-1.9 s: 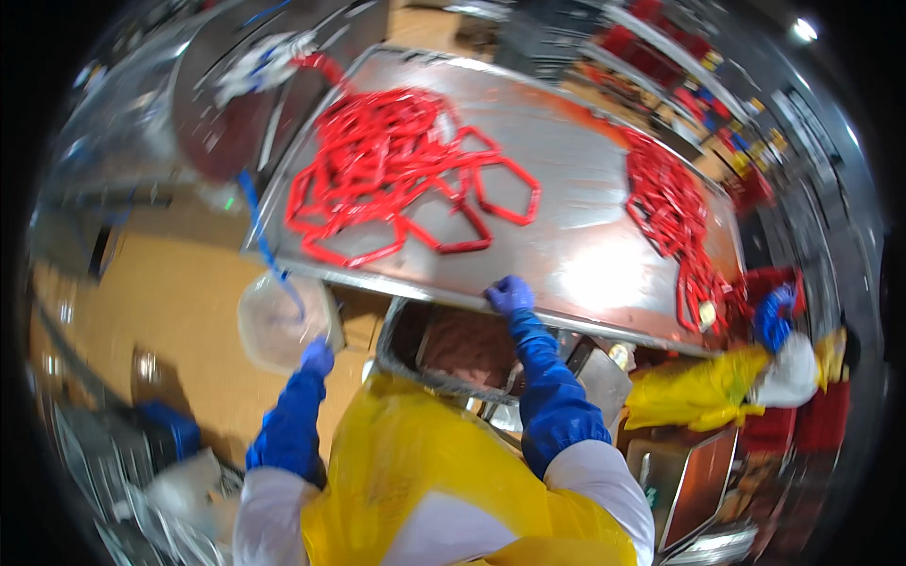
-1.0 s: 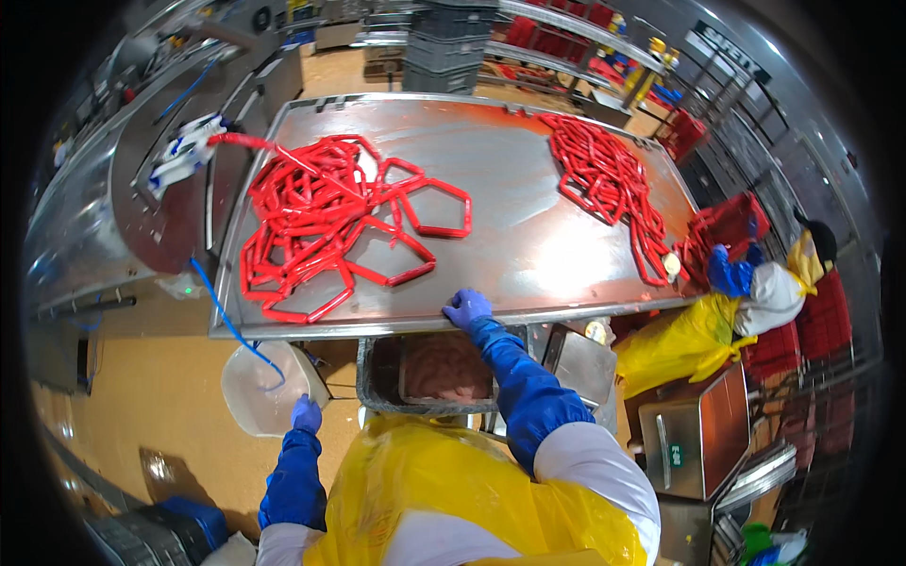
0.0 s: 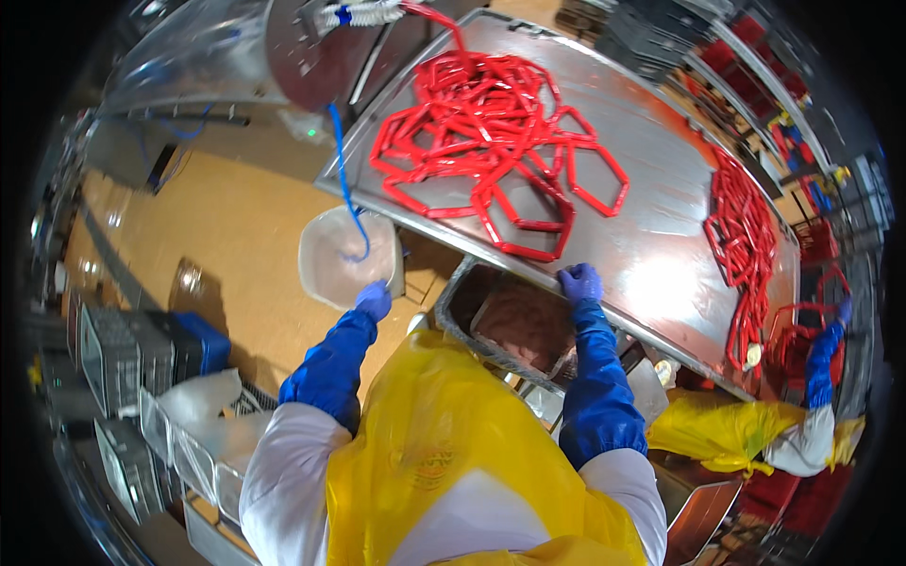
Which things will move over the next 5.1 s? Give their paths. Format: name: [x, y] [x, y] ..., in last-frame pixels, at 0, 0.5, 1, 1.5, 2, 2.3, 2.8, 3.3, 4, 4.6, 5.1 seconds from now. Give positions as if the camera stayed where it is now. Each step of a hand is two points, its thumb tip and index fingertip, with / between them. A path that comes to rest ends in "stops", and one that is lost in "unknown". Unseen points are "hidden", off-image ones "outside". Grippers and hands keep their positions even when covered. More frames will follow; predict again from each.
left hand: [385, 292]/[382, 285] [385, 290]/[386, 286] [383, 290]/[378, 277] [384, 290]/[377, 277] [387, 291]/[384, 285] [393, 295]/[386, 288] [394, 294]/[388, 285] [392, 292]/[384, 282] [506, 234]/[507, 223] [508, 220]/[518, 192] [553, 244]/[555, 230]
right hand: [557, 271]/[570, 273] [559, 271]/[569, 273] [557, 269]/[569, 268] [557, 267]/[569, 268] [561, 269]/[573, 273] [561, 268]/[574, 269] [563, 268]/[576, 269] [561, 269]/[573, 270] [526, 250]/[525, 233] [520, 236]/[524, 225] [563, 254]/[561, 250]

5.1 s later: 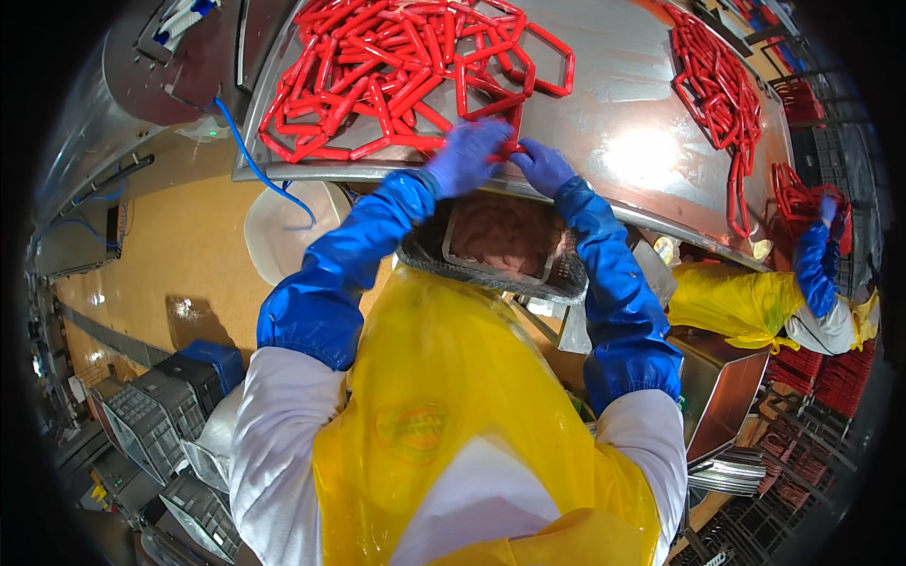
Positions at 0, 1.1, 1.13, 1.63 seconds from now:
long chain of red sausage links: [403, 71] [406, 66] [400, 69] [392, 93]
short red sausage piece: hidden [613, 173] [617, 170] [631, 176]
left hand: [498, 146]/[497, 130] [503, 204]/[500, 197] [500, 202]/[498, 196] [500, 264]/[501, 259]
right hand: [515, 155]/[513, 150] [622, 142]/[626, 143] [616, 136]/[626, 137] [475, 210]/[466, 223]

